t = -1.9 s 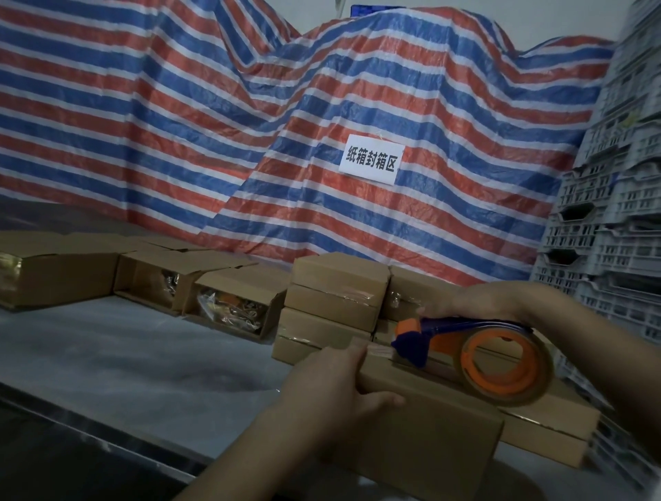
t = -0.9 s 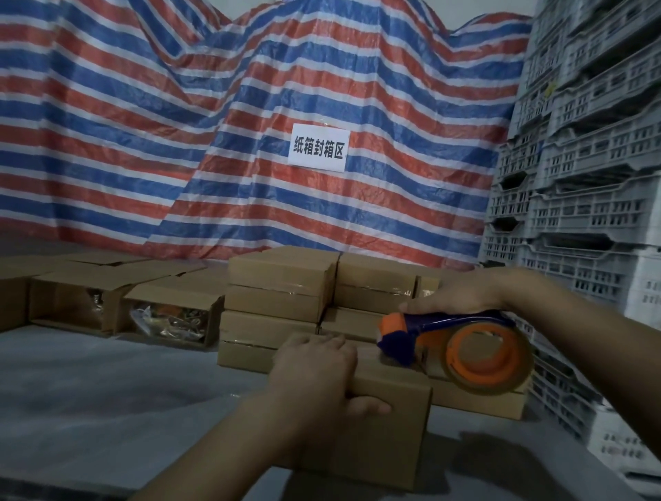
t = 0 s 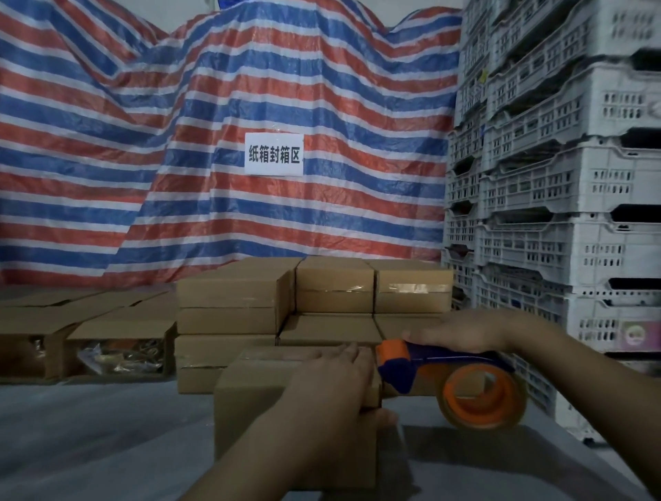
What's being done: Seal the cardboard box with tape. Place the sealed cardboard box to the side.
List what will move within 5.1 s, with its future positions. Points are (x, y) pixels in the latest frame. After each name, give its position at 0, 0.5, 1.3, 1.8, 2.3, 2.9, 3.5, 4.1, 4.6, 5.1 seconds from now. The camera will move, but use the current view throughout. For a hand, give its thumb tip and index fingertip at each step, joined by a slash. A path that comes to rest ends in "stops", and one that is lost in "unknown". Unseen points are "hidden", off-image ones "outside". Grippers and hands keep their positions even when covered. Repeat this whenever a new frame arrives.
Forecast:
brown cardboard box: (296, 415) (297, 415) (296, 416) (298, 419) (299, 418) (299, 422) (345, 307) (333, 304) (329, 301) (326, 298)
orange and blue tape dispenser: (452, 380) (469, 374) (462, 421) (497, 436) (497, 436) (497, 436) (497, 436) (497, 436) (497, 436) hidden
left hand: (394, 413)/(375, 345) (395, 413)/(381, 339) (399, 413)/(389, 355) (403, 436)/(383, 322) (383, 384)/(373, 307) (256, 400)/(249, 374) (302, 284)/(280, 267) (317, 293)/(304, 272) (313, 288)/(295, 267) (293, 286)/(286, 258)
right hand: (398, 333)/(425, 364) (399, 347)/(446, 345) (437, 401)/(482, 417) (378, 290)/(357, 295) (383, 348)/(347, 363) (331, 436)/(363, 361) (389, 294)/(400, 280) (378, 265)/(365, 287) (370, 271)/(375, 286) (370, 279)/(379, 285)

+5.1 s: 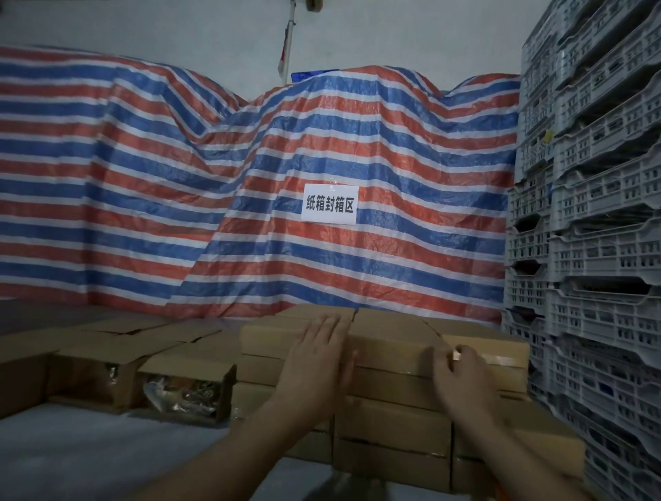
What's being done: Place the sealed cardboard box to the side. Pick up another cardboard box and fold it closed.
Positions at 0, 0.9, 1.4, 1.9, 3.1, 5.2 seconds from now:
left hand: (359, 347)/(351, 316) (128, 385)/(116, 432) (28, 396)/(68, 410) unknown
right hand: (438, 347)/(446, 353) (159, 437)/(172, 448) (62, 371)/(73, 380) unknown

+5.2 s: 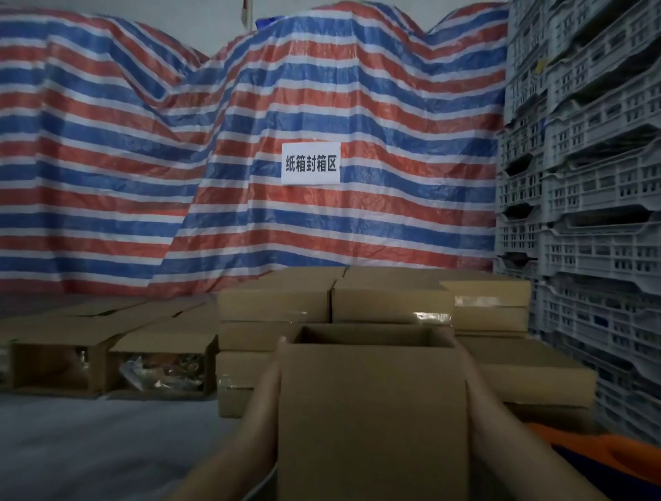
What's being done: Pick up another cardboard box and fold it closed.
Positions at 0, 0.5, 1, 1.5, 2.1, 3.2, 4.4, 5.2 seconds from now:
brown cardboard box: hidden (368, 425) (367, 430) (366, 430) (366, 431) (366, 432) (365, 439) (365, 443)

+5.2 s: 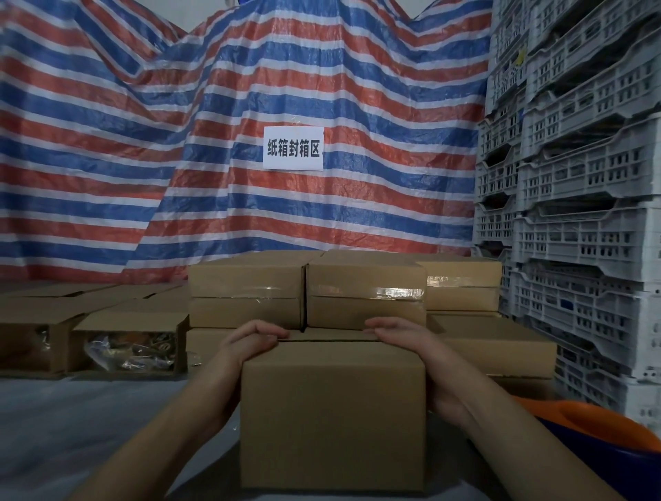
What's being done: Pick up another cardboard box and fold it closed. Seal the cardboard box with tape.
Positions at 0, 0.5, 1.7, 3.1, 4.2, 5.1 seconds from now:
orange and blue tape dispenser: (594, 439) (594, 439) (594, 439) (398, 298) (396, 305) (357, 324)
brown cardboard box: (334, 410) (335, 412) (342, 438) (345, 448) stops
left hand: (278, 339)/(292, 341) (262, 277)/(271, 334) (405, 389)/(375, 335) (300, 269)/(351, 323) (283, 295)/(291, 307) (245, 332)/(246, 340)
right hand: (372, 335)/(360, 327) (370, 340)/(361, 331) (434, 318)/(446, 328) (365, 227)/(367, 258) (351, 243)/(361, 274) (292, 276)/(324, 289)

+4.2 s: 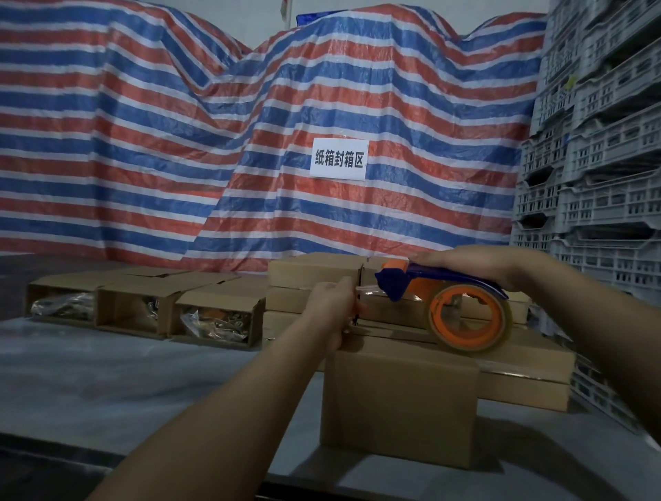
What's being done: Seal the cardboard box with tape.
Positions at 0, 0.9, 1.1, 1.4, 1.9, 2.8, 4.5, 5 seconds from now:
orange and blue tape dispenser: (444, 303) (412, 314) (409, 315) (402, 316) (401, 318) (400, 320) (483, 322) (545, 364)
brown cardboard box: (400, 398) (400, 398) (400, 398) (400, 398) (397, 401) (389, 413) (401, 401) (408, 398)
left hand: (351, 290)/(359, 299) (320, 315)/(324, 321) (319, 322)/(323, 326) (313, 332)/(316, 336) (323, 348)/(324, 359) (359, 328)/(362, 324) (410, 365)/(377, 341) (447, 358)/(406, 305)
right hand: (408, 255)/(412, 280) (359, 277)/(381, 288) (359, 277)/(378, 290) (351, 285)/(375, 297) (349, 290)/(371, 300) (348, 288)/(363, 301) (425, 292)/(454, 304) (483, 324)/(494, 343)

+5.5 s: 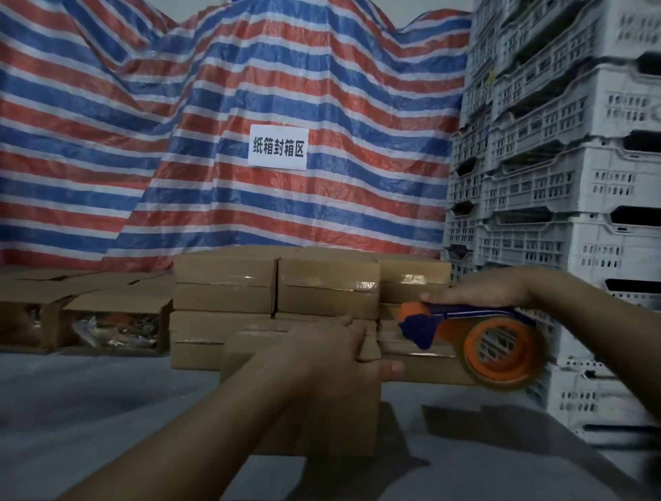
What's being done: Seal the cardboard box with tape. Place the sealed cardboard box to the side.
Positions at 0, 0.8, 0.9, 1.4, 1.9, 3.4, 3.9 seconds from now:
orange and blue tape dispenser: (475, 341) (476, 392) (476, 391) (464, 369) (467, 361) (478, 404) (478, 404)
brown cardboard box: (303, 390) (307, 391) (307, 390) (306, 392) (300, 389) (419, 272) (445, 285)
left hand: (399, 364)/(372, 317) (400, 372)/(395, 333) (401, 372)/(391, 345) (396, 360)/(388, 355) (341, 281)/(337, 265) (377, 234)/(361, 235) (434, 282)/(414, 264)
right hand: (420, 293)/(447, 328) (418, 345)/(433, 332) (428, 341)/(446, 335) (454, 313)/(452, 352) (471, 315)/(481, 367) (471, 252)/(470, 248) (472, 251)/(474, 280)

